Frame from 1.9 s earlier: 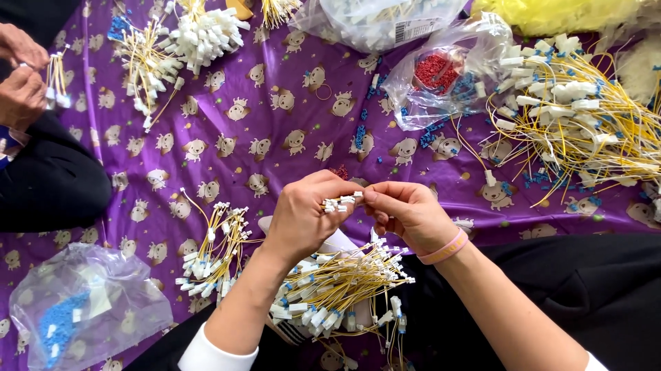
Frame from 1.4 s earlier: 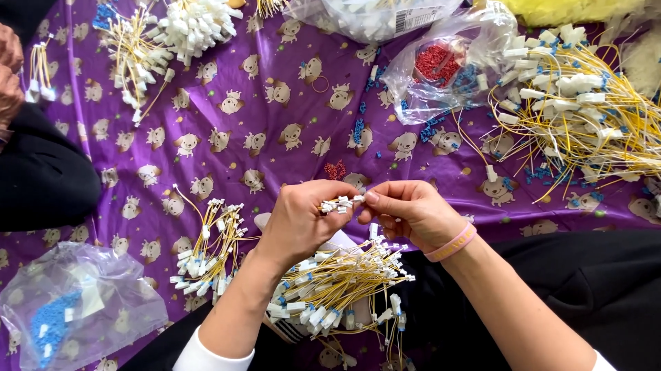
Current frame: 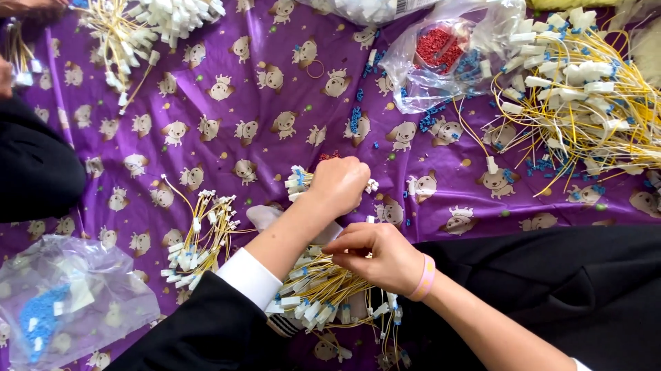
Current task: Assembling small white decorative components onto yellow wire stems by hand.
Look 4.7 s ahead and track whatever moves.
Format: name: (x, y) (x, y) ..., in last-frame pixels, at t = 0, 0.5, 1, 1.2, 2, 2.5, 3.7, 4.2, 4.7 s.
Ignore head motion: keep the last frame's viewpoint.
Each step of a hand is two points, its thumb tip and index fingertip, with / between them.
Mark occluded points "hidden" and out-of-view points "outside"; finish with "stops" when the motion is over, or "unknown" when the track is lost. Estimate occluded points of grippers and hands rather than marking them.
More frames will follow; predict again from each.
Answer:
bunch of yellow wires with white connectors: (330, 183) (326, 185) (330, 187) (330, 210) (322, 224) (323, 233) (325, 205) (251, 162) (326, 147)
yellow wire with white connectors: (315, 258) (324, 251) (341, 210) (349, 211) (351, 212) (352, 214) (349, 224) hidden hidden
left hand: (355, 185)/(355, 183) (348, 188)/(350, 183) (340, 199)/(345, 187) (337, 213)/(346, 204) (339, 213)/(349, 209) (345, 212)/(355, 212) (359, 232)/(355, 212) (268, 146)/(273, 154) (333, 152)/(329, 146)
right hand: (335, 261)/(325, 253) (339, 247)/(336, 240) (360, 198)/(351, 199) (358, 203)/(349, 204) (361, 202)/(358, 209) (358, 209)/(354, 214) (352, 219)/(347, 220) (335, 246)/(334, 243) (332, 241)/(332, 231)

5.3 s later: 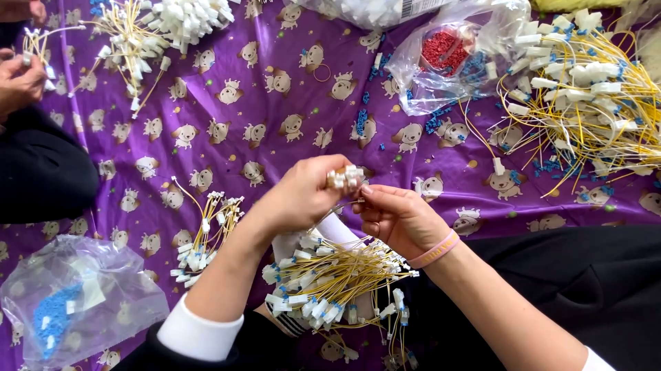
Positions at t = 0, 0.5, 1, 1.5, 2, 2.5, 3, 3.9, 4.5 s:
bunch of yellow wires with white connectors: (342, 179) (334, 222) (314, 220) (323, 233) (319, 239) (317, 213) (241, 186) (341, 154) (258, 205)
yellow wire with white connectors: (344, 205) (345, 209) (346, 208) (348, 214) (349, 217) (348, 220) (285, 205) hidden hidden
left hand: (342, 188)/(351, 188) (348, 202)/(348, 202) (351, 209)/(347, 207) (343, 223)/(348, 215) (344, 219)/(352, 218) (345, 228)/(349, 216) (266, 168)/(283, 188) (364, 163)/(354, 153) (311, 204)/(306, 191)
right hand: (366, 189)/(354, 189) (360, 201)/(349, 204) (355, 206)/(349, 206) (356, 206)/(353, 216) (355, 211)/(352, 217) (352, 216)/(350, 221) (342, 244)/(343, 238) (366, 257)/(349, 232) (420, 215)/(415, 209)

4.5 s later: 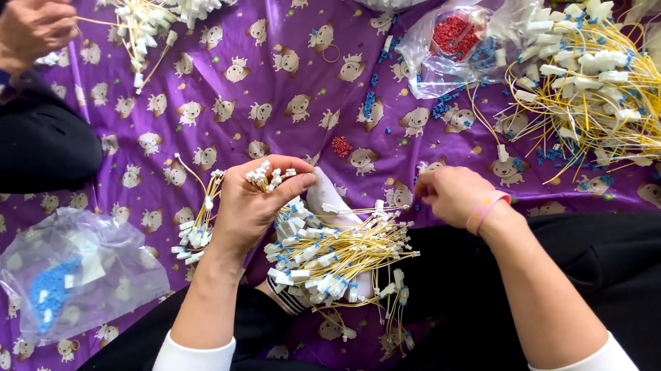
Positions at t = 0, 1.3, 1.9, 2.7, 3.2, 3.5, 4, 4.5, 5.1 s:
bunch of yellow wires with white connectors: (268, 180) (332, 198) (323, 181) (249, 153) (318, 140) (322, 144) (341, 173) (332, 182) (337, 197)
yellow wire with white connectors: (364, 210) (362, 186) (363, 187) (293, 173) hidden hidden hidden hidden hidden
yellow wire with white connectors: hidden hidden hidden hidden (344, 198) (341, 192) (365, 169) (363, 175) (368, 186)
left hand: (322, 182)/(317, 169) (350, 194)/(362, 188) (356, 196)/(363, 180) (285, 138)/(299, 162) (345, 137)/(349, 139) (342, 145)/(346, 137) (367, 176)/(366, 171) (363, 180)/(362, 172) (360, 185)/(370, 180)
right hand: (423, 202)/(418, 195) (373, 183)/(370, 188) (369, 186)/(365, 188) (381, 215)/(381, 215) (371, 195)/(368, 191) (376, 174)/(372, 170) (374, 172)/(366, 175) (373, 175)/(372, 156) (370, 180)/(367, 184)

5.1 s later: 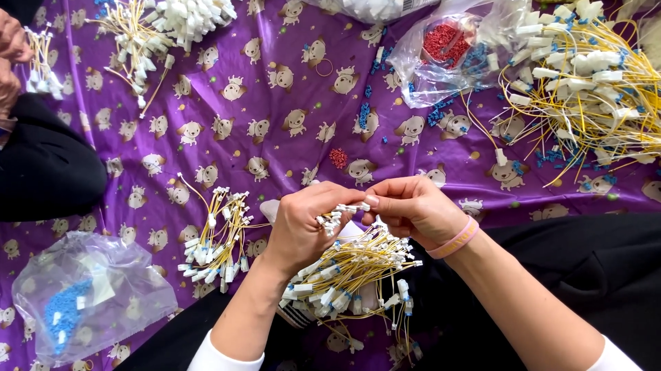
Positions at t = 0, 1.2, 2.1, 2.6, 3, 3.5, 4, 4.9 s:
bunch of yellow wires with white connectors: (334, 218) (302, 151) (343, 187) (335, 192) (332, 193) (331, 201) (336, 191) (288, 146)
yellow wire with white connectors: hidden (365, 239) (351, 216) (369, 195) (365, 195) (365, 196) (361, 205) hidden
left hand: (355, 206)/(365, 200) (323, 146)/(322, 148) (342, 195)/(343, 198) (368, 194)/(367, 189) (360, 198)/(363, 193) (367, 199)/(367, 193) (375, 215)/(368, 200) (306, 158)/(306, 156)
right hand: (367, 199)/(364, 202) (375, 233)/(385, 233) (369, 188)/(365, 194) (369, 186)/(363, 186) (373, 192)/(372, 178) (371, 192)/(365, 199) (365, 206)/(360, 210) (395, 218)/(380, 213)

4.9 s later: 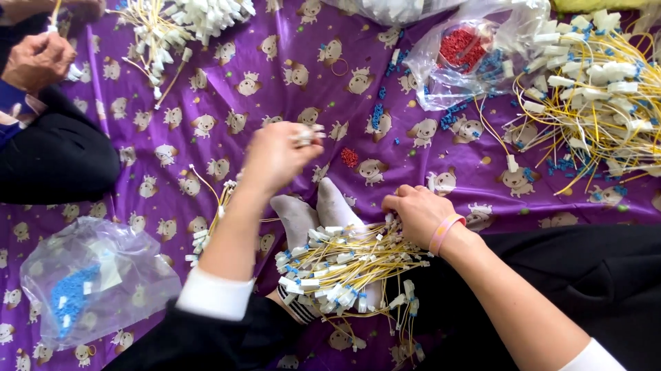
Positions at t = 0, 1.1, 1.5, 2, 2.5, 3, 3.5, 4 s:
bunch of yellow wires with white connectors: (302, 138) (334, 145) (361, 179) (346, 188) (344, 186) (350, 197) (343, 187) (333, 172)
yellow wire with white connectors: hidden (360, 218) (378, 181) (371, 184) (375, 188) (377, 189) (377, 189) (351, 204)
left hand: (318, 151)/(319, 148) (357, 148)/(353, 140) (368, 188)/(370, 172) (367, 184)/(377, 178) (365, 195)/(374, 186) (364, 193)/(376, 183) (376, 193)/(382, 186) (367, 179)/(367, 181)
right hand: (403, 214)/(388, 209) (381, 208)/(375, 202) (378, 180)/(372, 177) (376, 182)/(368, 182) (384, 183)/(388, 156) (386, 183)/(379, 191) (382, 180)/(376, 190) (363, 206)/(355, 193)

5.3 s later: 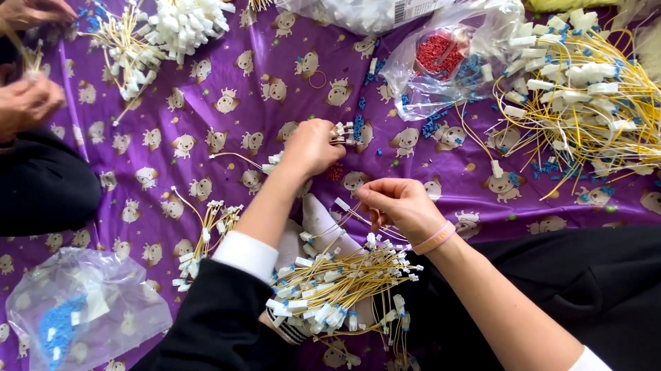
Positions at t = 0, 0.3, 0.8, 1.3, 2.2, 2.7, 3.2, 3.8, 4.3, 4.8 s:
bunch of yellow wires with white connectors: (315, 144) (335, 185) (310, 211) (308, 211) (317, 221) (316, 224) (315, 205) (164, 217) (203, 226) (175, 225)
yellow wire with white connectors: (336, 224) (343, 217) (346, 208) (336, 207) (345, 207) (348, 208) (341, 212) hidden hidden hidden
yellow wire with white connectors: (367, 220) (369, 227) (367, 237) hidden hidden hidden hidden (354, 218) stops
left hand: (337, 151)/(332, 144) (350, 204)/(344, 199) (336, 214)/(335, 205) (329, 212)/(338, 201) (331, 216)/(341, 210) (334, 215)/(346, 206) (349, 225)/(347, 206) (184, 216)/(174, 215) (203, 225)/(198, 207) (215, 233)/(214, 226)
right hand: (363, 193)/(360, 195) (356, 197)/(355, 204) (360, 202)/(352, 205) (344, 204)/(344, 208) (351, 202)/(348, 209) (354, 198)/(350, 209) (342, 207)/(341, 215) (376, 235)/(385, 229) (378, 230)/(382, 231) (378, 229)/(384, 229)

